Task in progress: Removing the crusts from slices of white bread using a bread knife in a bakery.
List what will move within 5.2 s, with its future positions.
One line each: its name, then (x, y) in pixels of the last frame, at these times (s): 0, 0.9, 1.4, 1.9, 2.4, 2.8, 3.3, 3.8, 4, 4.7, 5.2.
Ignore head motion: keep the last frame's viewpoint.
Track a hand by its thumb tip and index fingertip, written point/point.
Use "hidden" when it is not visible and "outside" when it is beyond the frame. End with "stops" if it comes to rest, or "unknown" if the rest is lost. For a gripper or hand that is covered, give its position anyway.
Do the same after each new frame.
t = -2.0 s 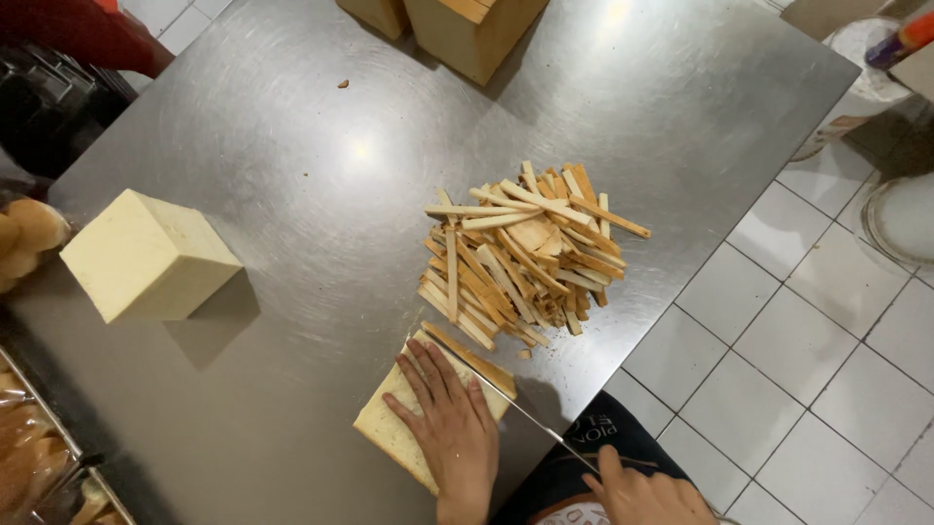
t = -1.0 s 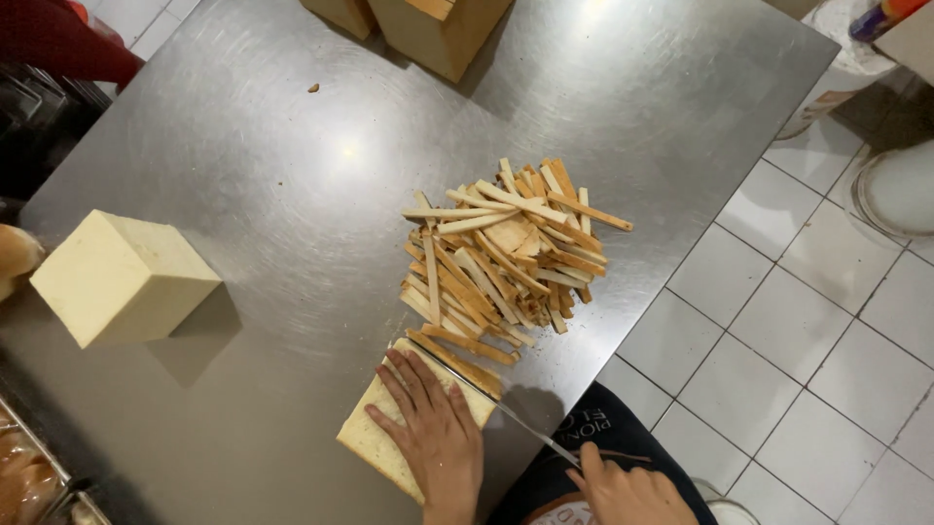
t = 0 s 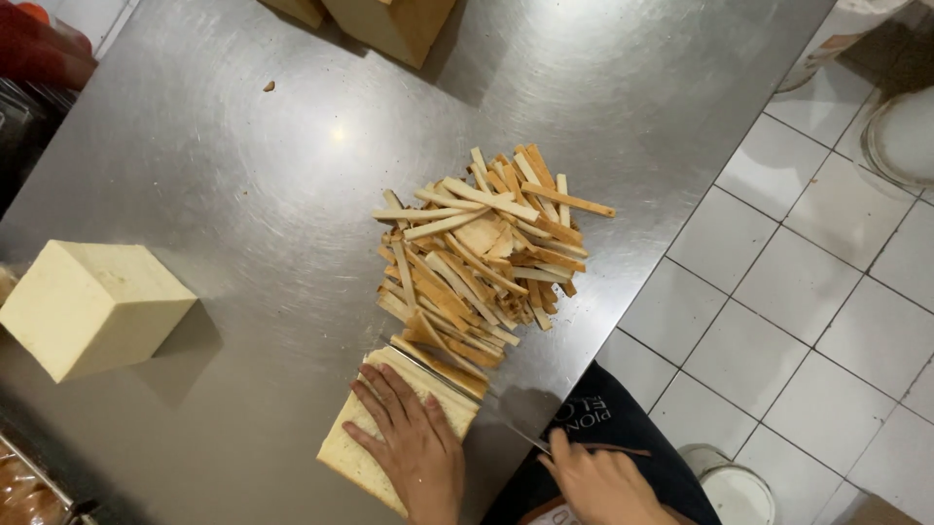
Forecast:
long bread knife: (479, 404) (423, 361) (436, 372) (449, 383) (561, 452) (486, 361) (450, 323) (480, 412) (477, 419) (460, 422) (442, 406)
stack of white bread slices: (397, 429) (396, 431) (394, 432) (394, 434) (397, 433) (397, 442) (400, 441) (382, 447) (380, 436) stops
left hand: (430, 402)/(381, 370) (428, 404)/(382, 371) (425, 406)/(380, 372) (423, 403)/(379, 372) (426, 407)/(377, 376) (314, 431)/(301, 398) (348, 409)/(362, 384) (435, 435)/(383, 399) (431, 433)/(383, 396) (423, 435)/(381, 399) (422, 435)/(378, 401)
right hand: (547, 457)/(566, 434) (505, 415)/(504, 385) (511, 421)/(517, 401) (513, 427)/(526, 402) (644, 507)/(656, 492) (550, 408)/(566, 385) (511, 427)/(514, 411) (556, 469)/(570, 447) (560, 476)/(576, 461) (541, 481)/(557, 465) (511, 457)/(526, 433)

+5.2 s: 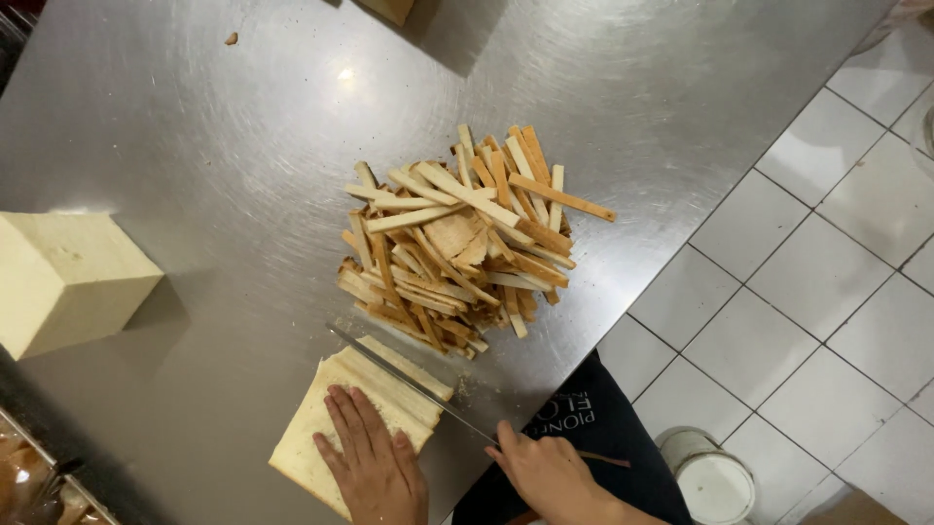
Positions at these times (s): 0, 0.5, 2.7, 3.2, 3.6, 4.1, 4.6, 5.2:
long bread knife: (426, 394) (476, 400) (358, 295) (375, 283) (369, 285) (368, 290) (347, 271) (385, 306)
stack of white bread slices: (358, 430) (363, 433) (362, 421) (341, 441) (340, 444) (343, 444) (378, 400) (329, 445)
left hand: (397, 432)/(352, 394) (336, 438)/(301, 394) unknown
right hand: (494, 450)/(512, 427) (550, 469)/(565, 453) (421, 366)/(427, 340) (431, 361)/(431, 345) (435, 359)/(434, 338) (430, 360)/(431, 339) (415, 340)/(419, 310) (466, 385)/(471, 358)

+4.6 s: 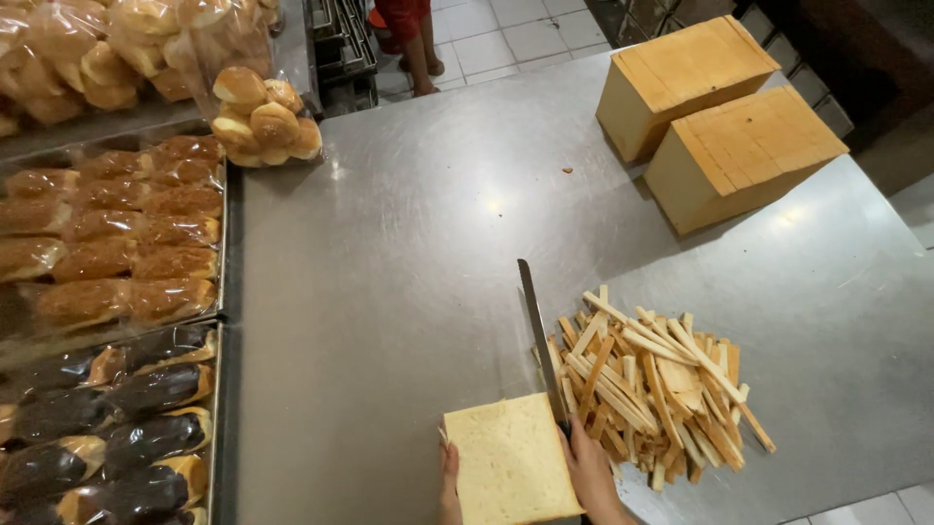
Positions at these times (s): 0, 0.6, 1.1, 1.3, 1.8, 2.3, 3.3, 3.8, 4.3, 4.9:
long bread knife: (544, 353) (565, 399) (556, 478) (550, 478) (541, 460) (544, 480) outside outside outside outside
stack of white bread slices: (509, 461) (505, 462) (509, 468) (505, 468) (502, 470) (501, 472) stops
right hand: (558, 440)/(570, 421) (591, 509)/(601, 493) outside outside outside outside outside outside outside outside

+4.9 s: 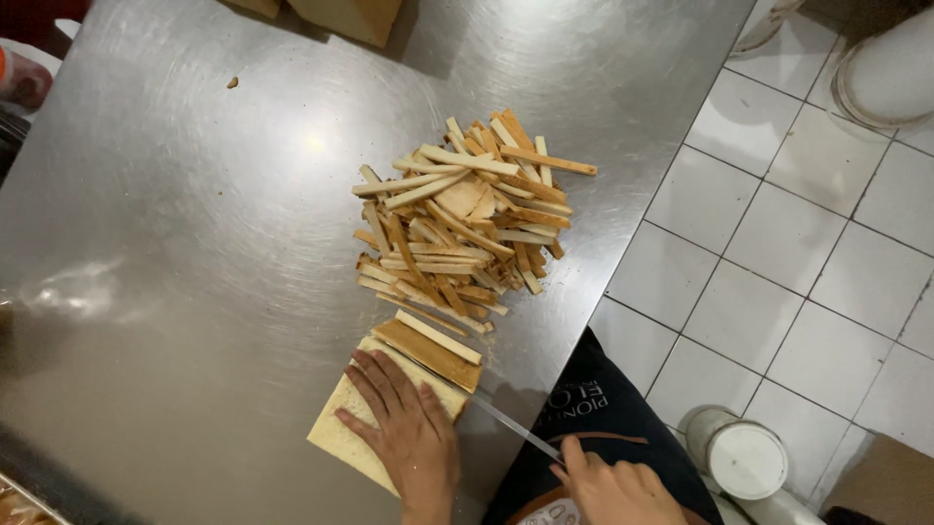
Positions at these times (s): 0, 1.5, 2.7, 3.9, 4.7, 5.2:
long bread knife: (479, 401) (445, 373) (468, 376) (474, 379) (469, 420) (459, 406)
left hand: (422, 387)/(374, 355) (421, 392)/(372, 361) (418, 392)/(372, 358) (472, 430)/(456, 385) (459, 427)/(448, 400) (462, 425)/(398, 378)
right hand: (559, 465)/(581, 441) (521, 423)/(534, 405) (537, 435)/(552, 410) (552, 445)/(560, 422) (559, 492)/(578, 480) (550, 477)/(577, 470)

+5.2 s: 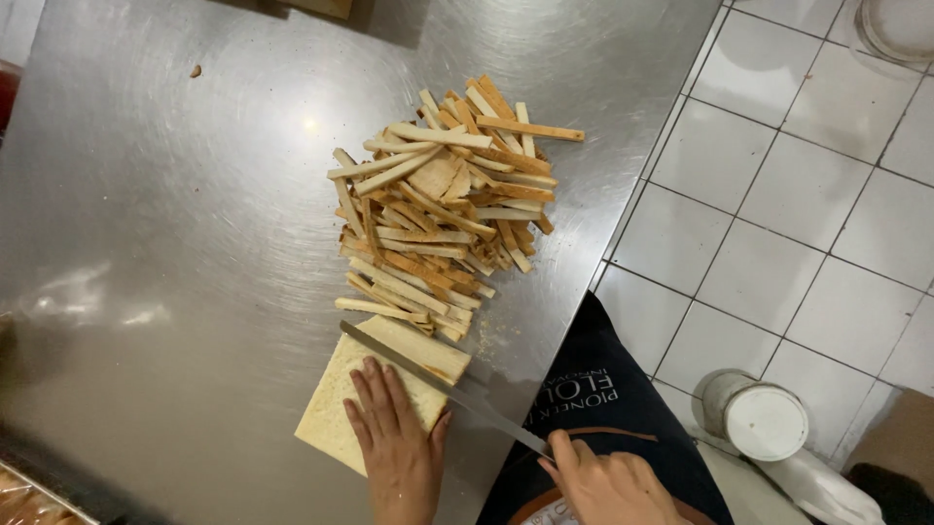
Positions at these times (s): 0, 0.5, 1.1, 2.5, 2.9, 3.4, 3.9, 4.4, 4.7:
long bread knife: (452, 392) (439, 381) (441, 380) (421, 305) (422, 313) (289, 318) (423, 346) (373, 358) (395, 368)
stack of white bread slices: (376, 398) (373, 401) (371, 406) (375, 421) (409, 442) (371, 412) (335, 446) (336, 438) (336, 436)
left hand: (454, 413)/(382, 372) (450, 411)/(385, 370) (450, 411)/(384, 374) (286, 373)/(334, 349) (332, 451)/(374, 426) (343, 483)/(359, 436) (365, 395)/(294, 381) (363, 390)/(300, 374) (365, 387)/(304, 371)
right hand: (549, 458)/(576, 450) (536, 446)/(561, 436) (534, 444)/(555, 428) (483, 399)/(488, 388) (480, 405)/(487, 377) (389, 350)/(395, 338) (523, 401)/(532, 379) (470, 409)/(497, 390) (483, 415)/(509, 394)

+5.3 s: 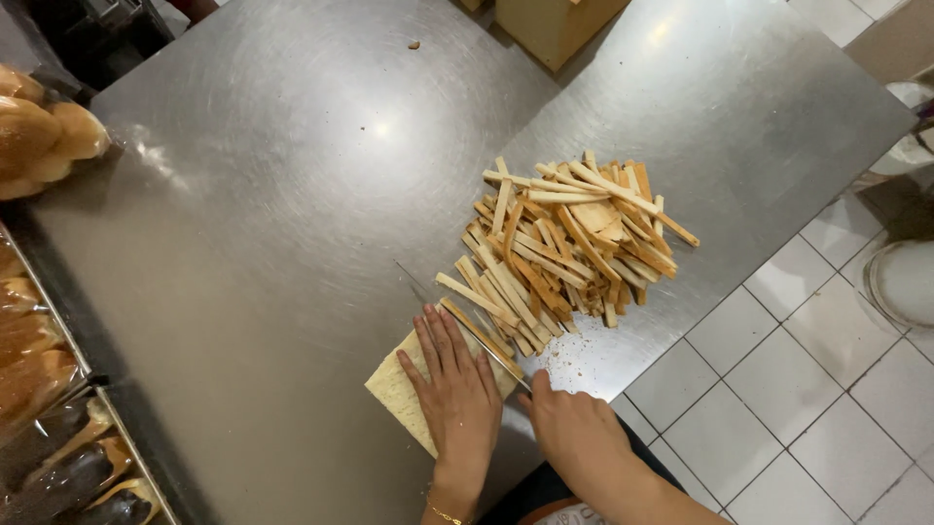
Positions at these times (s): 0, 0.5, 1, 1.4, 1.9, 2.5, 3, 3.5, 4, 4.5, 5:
long bread knife: (470, 331) (480, 344) (490, 357) (518, 389) (509, 393) (503, 382) (505, 380) (501, 375) (506, 384) (521, 398) (558, 324)
stack of white bread slices: (439, 384) (443, 384) (444, 387) (445, 382) (445, 379) (447, 377) (448, 377) (446, 377) (443, 378) (442, 377) (467, 384)
left hand: (483, 353)/(441, 312) (485, 356)/(445, 314) (484, 357)/(446, 317) (480, 357)/(445, 315) (473, 357)/(439, 316) (474, 357)/(440, 316) (474, 356)/(440, 316) (470, 355)/(435, 315) (469, 354)/(434, 315) (468, 356)/(432, 317) (430, 369)/(416, 354)
right hand: (530, 407)/(557, 396) (539, 414)/(565, 400) (550, 425)/(573, 415) (582, 463)/(606, 455) (572, 461)/(595, 456) (563, 449)/(582, 440) (567, 440)/(587, 434) (562, 434)/(575, 421) (567, 439)/(577, 419) (591, 469)/(602, 447) (620, 393)/(616, 399)

